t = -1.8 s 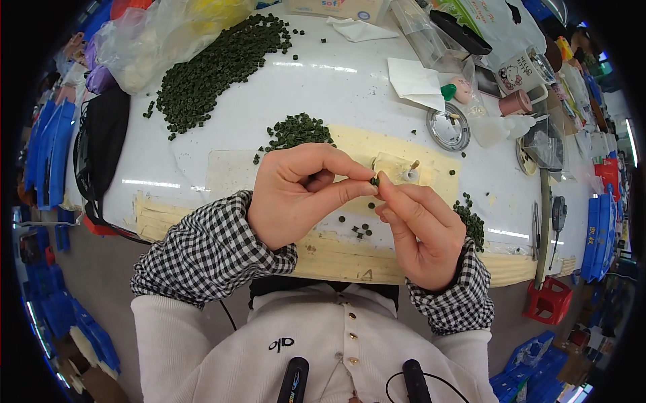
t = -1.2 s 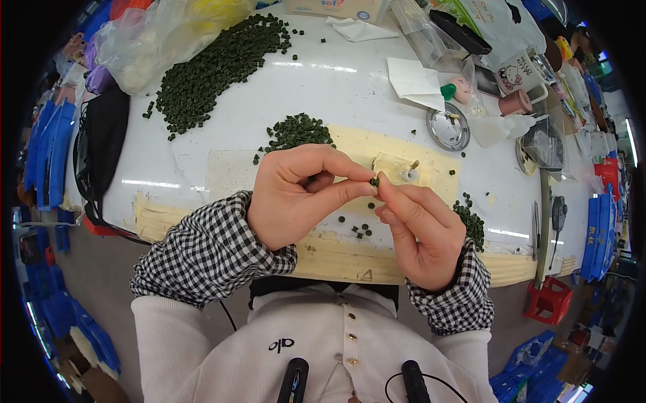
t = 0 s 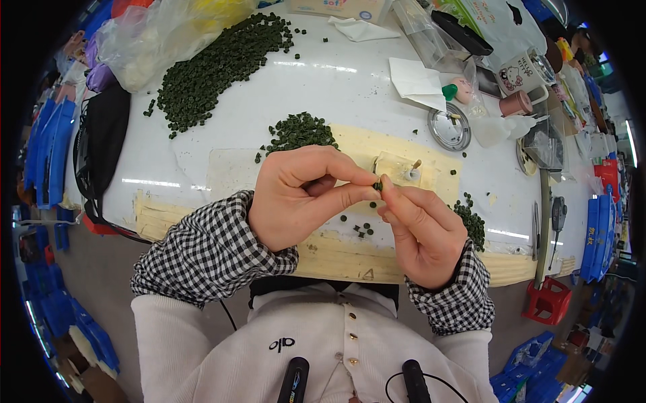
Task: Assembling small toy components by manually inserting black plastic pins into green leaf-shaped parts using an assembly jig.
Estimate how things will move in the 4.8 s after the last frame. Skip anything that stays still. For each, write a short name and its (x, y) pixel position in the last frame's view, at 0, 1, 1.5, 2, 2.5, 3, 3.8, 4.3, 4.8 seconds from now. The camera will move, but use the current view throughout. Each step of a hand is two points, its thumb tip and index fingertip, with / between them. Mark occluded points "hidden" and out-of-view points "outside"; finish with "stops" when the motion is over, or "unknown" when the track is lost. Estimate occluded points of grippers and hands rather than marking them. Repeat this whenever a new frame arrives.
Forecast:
small dark green plastic part: (378, 186) (378, 176) (376, 181) (377, 185) (377, 185) (376, 185) (353, 220) (345, 218) (345, 218)
left hand: (357, 197)/(364, 184) (358, 204)/(376, 177) (354, 194)/(363, 176) (353, 196)/(365, 179) (353, 197)/(364, 179) (355, 194)/(366, 179) (341, 222)/(346, 214) (343, 192)/(356, 189) (360, 192)/(370, 207)
right hand: (388, 212)/(382, 180) (396, 213)/(384, 171) (389, 211)/(381, 175) (388, 213)/(382, 177) (388, 214)/(380, 179) (387, 214)/(380, 179) (457, 207)/(462, 205) (453, 208)/(457, 208) (433, 223)/(433, 214)

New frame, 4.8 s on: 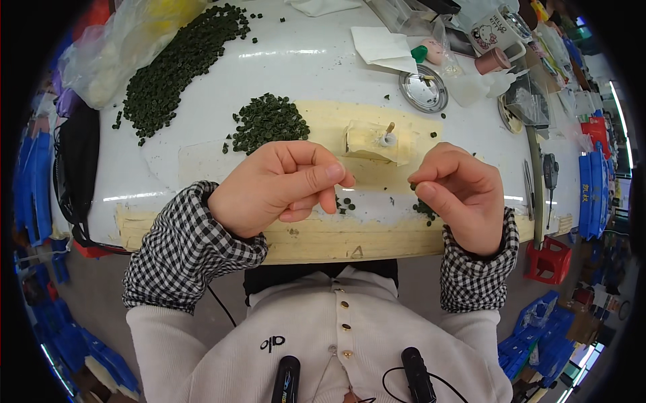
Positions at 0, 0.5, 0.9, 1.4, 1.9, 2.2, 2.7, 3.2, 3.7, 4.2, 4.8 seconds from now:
small dark green plastic part: hidden hidden (348, 161) (351, 165) (352, 166) (346, 156) (336, 133) (338, 141) stops
small dark green plastic cap: (413, 186) (384, 165) (360, 166) (357, 165) (356, 166) (349, 156) (340, 133) (342, 140) (342, 143) (343, 140) (342, 146)
left hand: (332, 165)/(346, 180) (333, 155)/(349, 146) (330, 155)/(346, 151) (331, 158)/(344, 161) (334, 159)/(344, 167) (329, 152)/(338, 159) (323, 149)/(331, 131) (313, 157)/(326, 138) (316, 159)/(328, 142) (316, 158)/(325, 141) (318, 156)/(332, 141)
right hand: (417, 189)/(415, 178) (390, 172)/(383, 160) (370, 173)/(364, 162) (366, 172)/(362, 158) (366, 172)/(364, 157) (361, 176)/(355, 148) (361, 182)/(342, 135) (368, 184)/(344, 140) (369, 183)/(345, 144) (371, 182)/(347, 143) (370, 186)/(345, 148)

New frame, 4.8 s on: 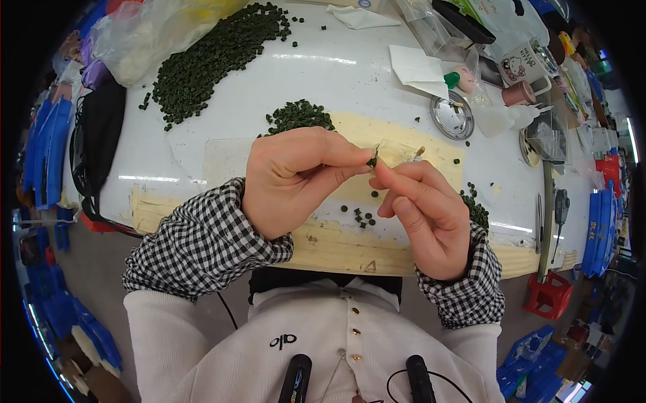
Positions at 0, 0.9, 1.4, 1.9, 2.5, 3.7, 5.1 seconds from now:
needle tool with wooden handle: (419, 152) (419, 152) (419, 152) (419, 152) hidden (403, 185) (420, 152)
small dark green plastic part: (371, 162) (372, 163) (372, 165) (373, 166) (374, 167) (380, 190) (371, 165)
small dark green plastic cap: (374, 163) (375, 164) (375, 166) (377, 166) (378, 167) (383, 190) (374, 166)
left hand: (349, 169)/(366, 157) (350, 174)/(363, 159) (349, 176)/(360, 162) (352, 177)/(361, 162) (356, 180)/(364, 162) (361, 197)/(369, 185) (348, 173)/(364, 157)
right hand: (395, 205)/(377, 166) (396, 206)/(378, 166) (394, 204)/(378, 168) (397, 204)/(383, 165) (427, 154)/(433, 139) (422, 179)/(420, 172) (387, 200)/(373, 164)

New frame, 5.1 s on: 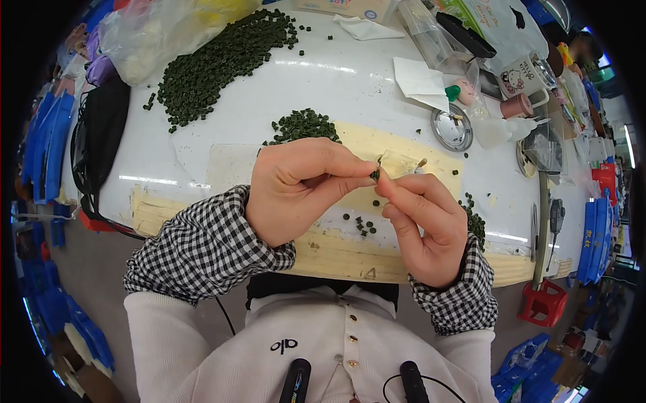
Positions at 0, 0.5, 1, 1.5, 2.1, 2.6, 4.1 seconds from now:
left hand: (352, 182)/(369, 167) (349, 184)/(364, 168) (354, 184)/(368, 169) (354, 184)/(370, 167) (350, 182)/(369, 168) (354, 183)/(368, 169) (363, 182)/(363, 217)
right hand: (388, 208)/(377, 174) (392, 206)/(381, 172) (392, 205)/(381, 172) (392, 206)/(380, 173) (391, 208)/(380, 175) (395, 204)/(385, 170) (446, 219)/(443, 207)

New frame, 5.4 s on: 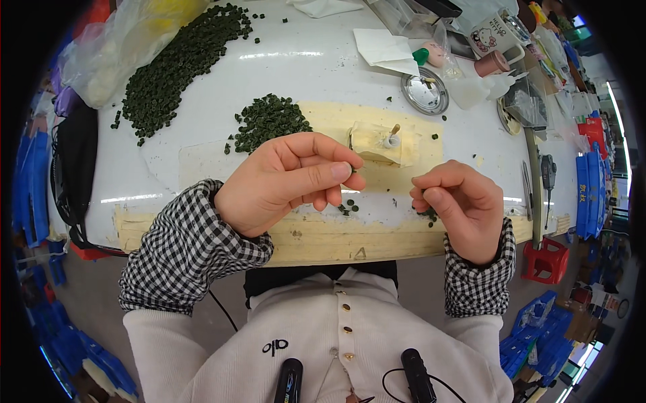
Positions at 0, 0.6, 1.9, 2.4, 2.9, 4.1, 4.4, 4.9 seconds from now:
needle tool with wooden handle: (394, 131) (394, 131) (394, 131) (394, 131) (394, 131) (409, 156) (393, 163) (391, 161)
small dark green plastic cap: hidden (385, 177) (360, 162) (358, 163) (356, 165) (361, 170) stops
left hand: (338, 167)/(355, 165) (343, 179)/(350, 165) (333, 181)/(341, 162) (331, 177)/(336, 162) (328, 178)/(337, 162) (334, 182)/(342, 167) stops
right hand: (425, 193)/(418, 176) (391, 182)/(378, 162) (371, 189)/(361, 160) (368, 193)/(359, 162) (363, 195)/(357, 165) (421, 148)/(424, 137) (402, 153)/(395, 145) (414, 150)/(403, 142)

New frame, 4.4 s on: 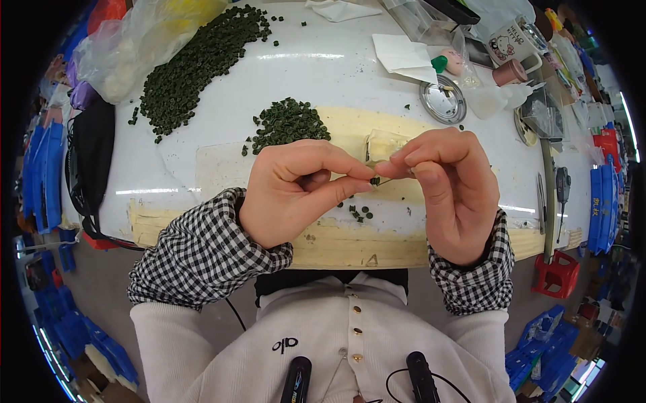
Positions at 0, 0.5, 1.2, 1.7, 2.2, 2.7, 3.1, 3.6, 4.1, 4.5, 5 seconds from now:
needle tool with wooden handle: (408, 173) (406, 171) (413, 140) stops
small dark green plastic part: (374, 181) (374, 181) (366, 164) (365, 166) (365, 168) (365, 168) (365, 168) (365, 209) hidden hidden hidden
small dark green plastic cap: (378, 181) (378, 181) (370, 163) (369, 166) (368, 168) (369, 168) (368, 168) (367, 210) hidden hidden hidden
left hand: (352, 192)/(360, 177) (351, 191)/(361, 177) (342, 179)/(350, 163) (342, 179)/(351, 163) (342, 179)/(352, 165) (342, 180)/(352, 164) (340, 181)/(348, 166) (350, 211)/(357, 201) (339, 149)/(350, 148) (302, 121)/(318, 103) (318, 119)/(339, 110)
right hand: (417, 164)/(410, 155) (428, 161)/(418, 153) (413, 167)/(407, 146) (387, 190)/(373, 160) (388, 191)/(371, 162) (390, 193)/(372, 163) (386, 194)/(371, 163) (453, 178)/(456, 169) (438, 196)/(440, 188) (439, 200)/(439, 187) (441, 198)/(446, 191)

